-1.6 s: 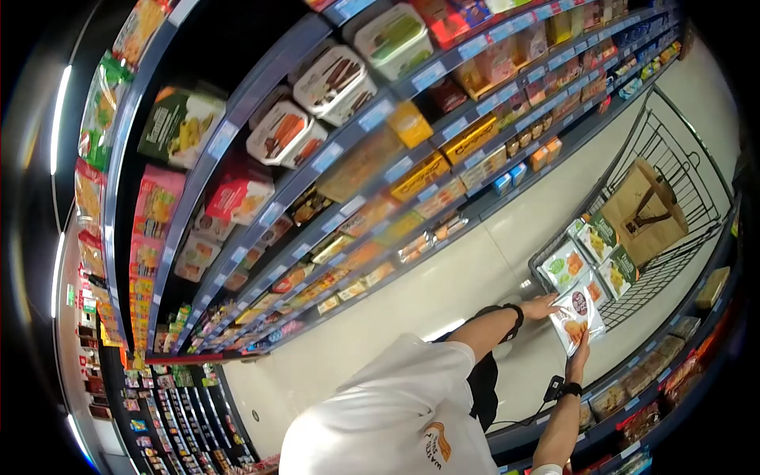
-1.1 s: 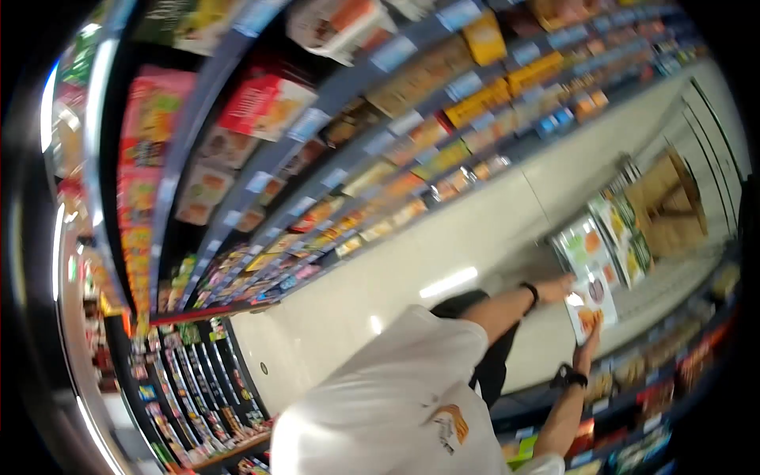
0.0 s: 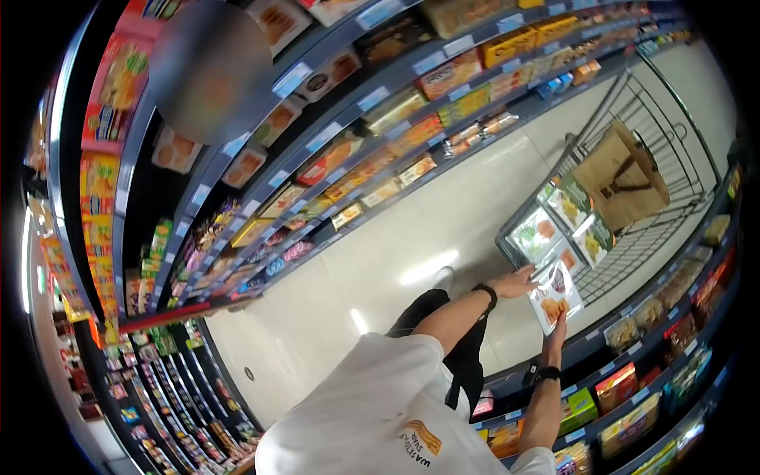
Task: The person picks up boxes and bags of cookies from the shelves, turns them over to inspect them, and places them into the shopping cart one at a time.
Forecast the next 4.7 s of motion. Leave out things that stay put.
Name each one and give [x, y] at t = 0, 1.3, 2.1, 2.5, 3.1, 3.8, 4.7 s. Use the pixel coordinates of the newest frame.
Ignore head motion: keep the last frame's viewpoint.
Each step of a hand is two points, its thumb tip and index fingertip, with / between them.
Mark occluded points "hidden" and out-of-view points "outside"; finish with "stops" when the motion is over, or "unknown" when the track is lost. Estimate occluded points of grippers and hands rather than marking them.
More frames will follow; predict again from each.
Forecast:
white cookie bag with dark round logo: [555, 297] [535, 288] [262, 76] [242, 59] [265, 49] [265, 42] [265, 42]
left hand: [538, 285]/[531, 266] [516, 278]/[513, 260] [218, 122]/[212, 111] [219, 83]/[215, 81] [241, 71]/[232, 76] [84, 231]/[64, 230] [89, 326]/[63, 307]
right hand: [567, 309]/[558, 300] [549, 306]/[540, 296] [272, 63]/[280, 51] [245, 37]/[253, 20] [262, 47]/[274, 18] [132, 158]/[118, 130] [80, 402]/[65, 388]

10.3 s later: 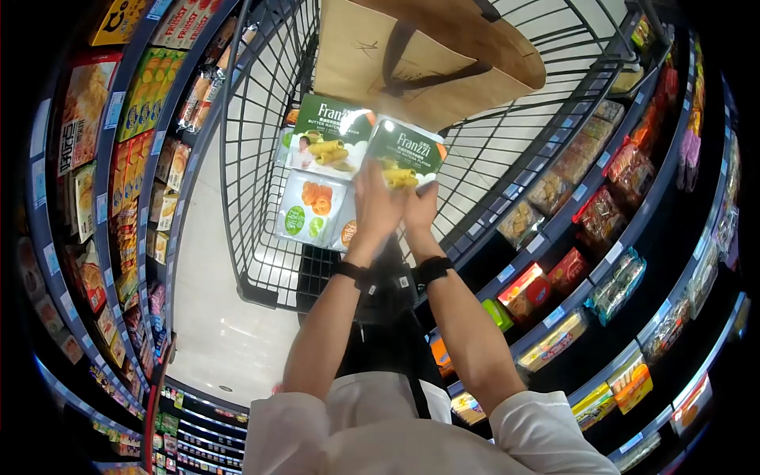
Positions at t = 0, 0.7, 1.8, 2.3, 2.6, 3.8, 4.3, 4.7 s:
green Franzzi matcha cookie box: [404, 157] [418, 190] outside outside outside [335, 295] [334, 278] [344, 262]
metal wire shopping cart: [398, 119] [398, 119] [398, 119] [398, 119] [398, 119] [398, 119] [398, 119] [459, 90]
left hand: [398, 190]/[377, 160] [395, 242]/[361, 217] unknown
right hand: [410, 185]/[430, 179] [436, 216]/[420, 212] unknown

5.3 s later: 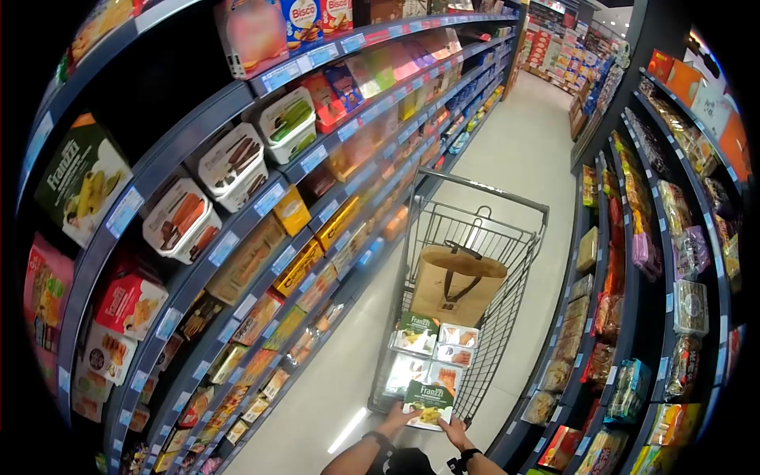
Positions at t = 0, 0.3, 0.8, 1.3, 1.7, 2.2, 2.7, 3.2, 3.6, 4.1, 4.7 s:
green Franzzi matcha cookie box: [429, 404] [447, 385] [455, 352] [453, 337] [404, 298] [259, 173] [201, 97] [183, 82] [184, 86] [173, 96] [170, 99]
metal wire shopping cart: [455, 303] [472, 277] [506, 230] [447, 190] stops
left hand: [423, 411]/[413, 403] [440, 394]/[428, 388] [451, 357]/[440, 351] [448, 342]/[432, 337] [382, 317]/[376, 301] [213, 231]/[186, 200] [158, 142]/[133, 119] [147, 114]/[118, 113] [161, 111]/[120, 116] [167, 114]/[121, 117] [171, 117]/[124, 107]
right hand: [438, 420]/[442, 416] [457, 399]/[460, 396] [467, 365]/[468, 365] [465, 353]/[464, 352] [424, 322]/[425, 313] [281, 178]/[285, 133] [232, 74]/[238, 48] [202, 66]/[210, 41] [196, 80]/[204, 51] [182, 89]/[192, 63] [181, 91]/[192, 64]

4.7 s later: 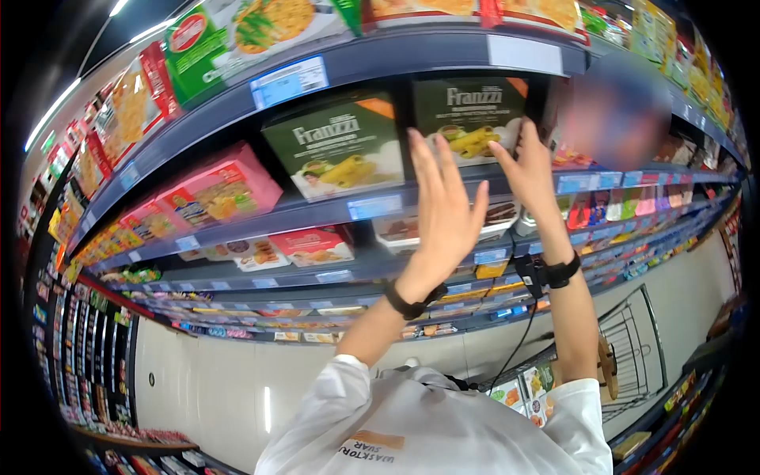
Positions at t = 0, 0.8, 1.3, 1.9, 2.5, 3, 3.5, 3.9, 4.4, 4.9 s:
green Franzzi matcha cookie box: [469, 121] [449, 123] [436, 120] [444, 116] stops
green Franzzi matcha cookie box: [538, 380] [538, 380] [538, 380] [538, 380] [538, 380] [538, 380] [538, 384] [568, 397] [594, 360] [512, 228]
left hand: [483, 185]/[440, 135] [481, 188]/[453, 137] [483, 185]/[452, 135] [548, 237]/[542, 191] [530, 405]/[534, 398] [531, 394]/[532, 381] [530, 386]/[528, 378] [553, 399]/[551, 388] [571, 370]/[568, 336] [461, 276]/[437, 239]
right hand: [495, 144]/[515, 119] [485, 144]/[507, 120] [479, 144]/[504, 116] [560, 232]/[578, 206] [546, 418]/[545, 417] [533, 406]/[534, 406] [534, 400]/[537, 402] [564, 419]/[565, 420] [592, 373]/[603, 368] [525, 276]/[539, 255]

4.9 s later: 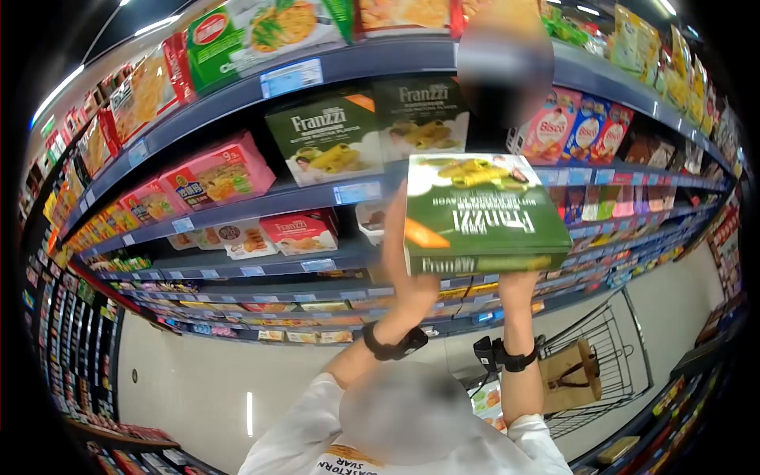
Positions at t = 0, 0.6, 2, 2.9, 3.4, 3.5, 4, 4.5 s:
green Franzzi matcha cookie box: [481, 214] [463, 142] [445, 125] [432, 129] [403, 125] stops
left hand: [431, 249]/[410, 219] [416, 176]/[379, 143] [443, 185]/[401, 145] [441, 194]/[416, 160] [543, 279]/[547, 259] [549, 299]/[556, 283] [581, 358]/[591, 351] [673, 352]/[681, 341]
right hand: [492, 255]/[505, 235] [481, 160]/[483, 151] [468, 152]/[480, 139] [467, 154]/[474, 135] [559, 255]/[563, 245] [570, 283]/[573, 274] unknown

